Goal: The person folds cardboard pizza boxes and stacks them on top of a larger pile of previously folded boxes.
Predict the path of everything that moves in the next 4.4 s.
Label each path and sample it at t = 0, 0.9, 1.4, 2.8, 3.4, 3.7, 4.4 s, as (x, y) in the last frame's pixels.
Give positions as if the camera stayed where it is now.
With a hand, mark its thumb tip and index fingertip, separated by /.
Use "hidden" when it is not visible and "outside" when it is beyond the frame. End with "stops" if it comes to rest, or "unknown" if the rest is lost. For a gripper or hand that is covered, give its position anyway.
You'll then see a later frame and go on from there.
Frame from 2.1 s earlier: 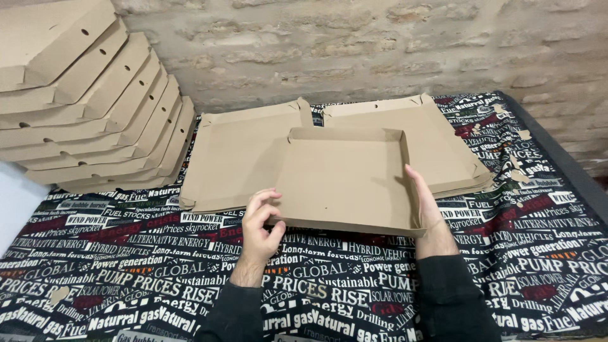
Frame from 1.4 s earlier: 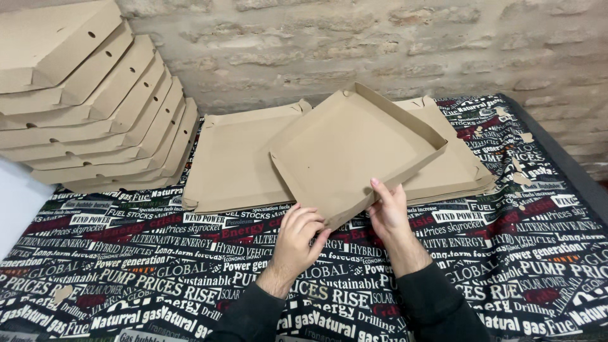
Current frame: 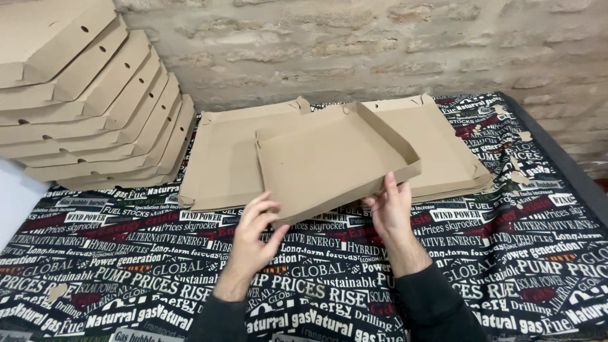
cardboard pizza box base: (333, 163) (259, 171) stops
cardboard pizza box lid with holes: (426, 147) (426, 147) (440, 151) (423, 142) hidden hidden hidden
left hand: (287, 223)/(282, 219) (293, 236)/(295, 224) (341, 226)/(340, 220) (354, 200)/(352, 183) (358, 198)/(358, 194) (359, 200)/(353, 188) (349, 200)/(338, 186)
right hand: (391, 173)/(391, 170) (385, 206)/(386, 186) (384, 203)/(383, 197) (384, 192)/(383, 183) (379, 194)/(378, 188) (380, 193)/(380, 188) (391, 192)/(397, 197)

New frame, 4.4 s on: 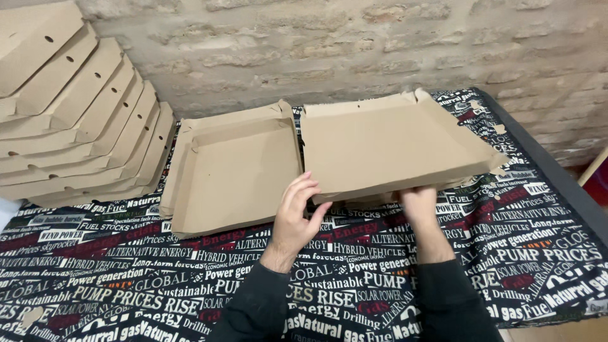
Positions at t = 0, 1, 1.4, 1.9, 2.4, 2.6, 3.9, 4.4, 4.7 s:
cardboard pizza box lid with holes: (389, 144) (376, 145) (385, 150) (387, 140) (382, 138) (373, 138) (378, 152) stops
left hand: (332, 202)/(320, 189) (365, 232)/(354, 212) (353, 219)/(350, 216) (346, 214)/(344, 213) (309, 191)/(285, 178) (308, 193)/(293, 181) (336, 218)/(330, 201) (351, 224)/(351, 226) (348, 221)/(349, 222)
right hand: (374, 191)/(380, 195) (413, 176)/(413, 171) (422, 168)/(422, 164) (412, 180)/(415, 174) (414, 184)/(410, 171) (407, 184)/(402, 166) (433, 167)/(427, 167) (429, 171)/(422, 171) (426, 177)/(423, 177)

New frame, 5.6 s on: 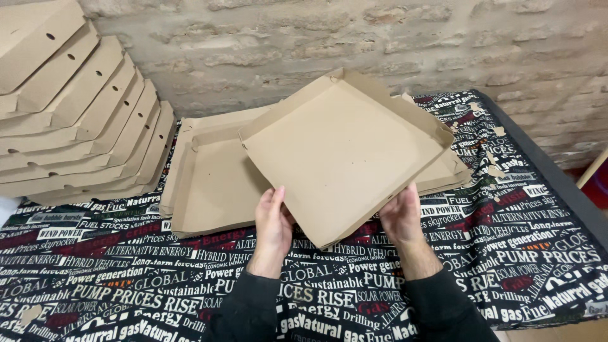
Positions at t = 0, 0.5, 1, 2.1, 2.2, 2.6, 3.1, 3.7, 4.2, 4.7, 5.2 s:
cardboard pizza box base: (226, 181) (226, 181) (226, 181) (226, 181) (226, 181) (226, 181) (226, 181) (229, 179) (222, 182) (212, 187) (206, 198)
cardboard pizza box lid with holes: (344, 157) (351, 199) (369, 161) (375, 151) (374, 149) (376, 145) (411, 130) (353, 83) (268, 82) (201, 123) (198, 148)
left hand: (277, 189)/(278, 188) (271, 190)/(271, 189) (271, 194)/(286, 201) (347, 230)/(343, 230) (349, 230)/(345, 229) (349, 232)/(348, 232) (217, 233)/(190, 219) (200, 233)/(174, 220) (202, 235)/(180, 223) stops
right hand: (410, 182)/(402, 158) (447, 180)/(430, 176) (445, 168)/(426, 180) (408, 178)/(410, 174) (406, 180)/(409, 174) (414, 177)/(412, 180) (461, 163)/(453, 156) (364, 103)/(372, 91) (280, 105)/(290, 80) (219, 143)/(217, 117) (217, 160)/(213, 138)

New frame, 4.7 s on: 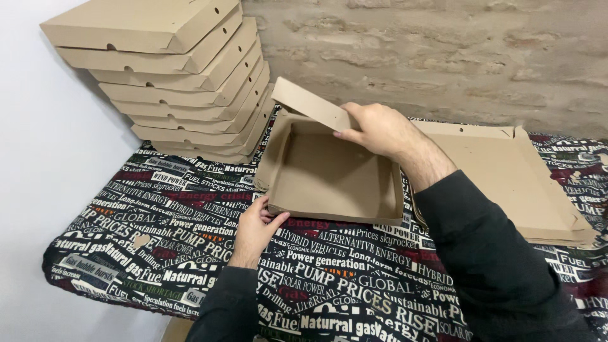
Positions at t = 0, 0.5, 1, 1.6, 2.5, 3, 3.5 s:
cardboard pizza box base: (334, 176) (328, 184) (322, 207) hidden hidden hidden hidden
cardboard pizza box lid with holes: (328, 112) (313, 135) (328, 166) (334, 170) (337, 169) (334, 174) (315, 170)
left hand: (288, 215)/(270, 199) (287, 216)/(268, 199) (283, 211)/(265, 197) (281, 218)/(275, 190) (283, 225)/(276, 193) (267, 205)/(264, 192) (276, 219)/(256, 216)
right hand: (341, 135)/(342, 110) (328, 151)/(327, 128) (331, 209)/(312, 185) (379, 186)/(377, 172) (410, 194)/(403, 206) (391, 208)/(396, 219) (355, 236)/(365, 243)

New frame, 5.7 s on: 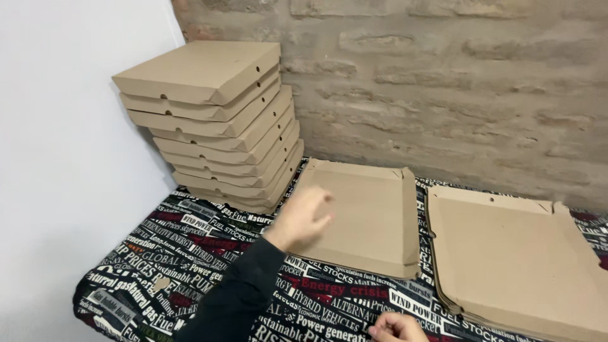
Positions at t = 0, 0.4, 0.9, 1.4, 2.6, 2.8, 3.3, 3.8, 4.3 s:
cardboard pizza box base: (353, 217) (353, 219) (352, 215) (375, 235) (427, 268) (427, 265) (432, 262) (423, 274) (450, 269)
left hand: (333, 214)/(334, 198) (367, 275)/(367, 263) (361, 260)/(366, 262) (385, 281)/(383, 278) (377, 325)/(363, 321) (392, 325)/(376, 319) (397, 312)/(385, 306) (316, 286)/(325, 284) (353, 271)/(344, 245)
right hand: (368, 330)/(380, 337) (370, 331)/(375, 339) (379, 322)/(384, 330) (431, 294)/(467, 271) (422, 305)/(418, 296) (419, 307)/(414, 299) (424, 302)/(424, 288) (483, 299)/(530, 272) (459, 305)/(440, 299)

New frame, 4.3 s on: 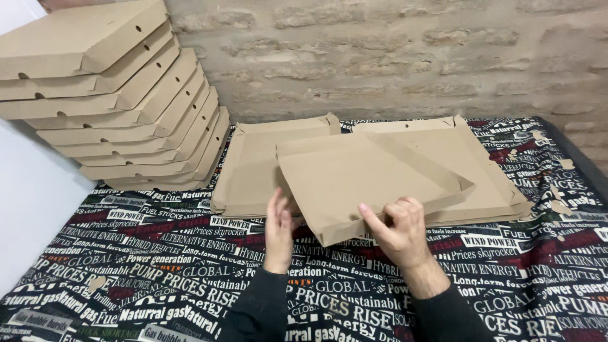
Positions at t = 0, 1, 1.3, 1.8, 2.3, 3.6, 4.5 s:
cardboard pizza box base: (366, 183) (348, 195) (345, 202) (379, 171) (374, 167) (343, 173) (286, 183)
left hand: (282, 208)/(275, 190) (264, 208)/(275, 204) (248, 196)/(276, 196) (343, 239)/(343, 230) (331, 229)/(327, 230) (286, 207)/(294, 203) (293, 215)/(301, 228)
right hand: (379, 212)/(361, 210) (434, 181)/(413, 187) (418, 185)/(402, 190) (411, 189)/(408, 191) (397, 192)/(397, 187) (401, 199)/(394, 185) (404, 221)/(406, 205)

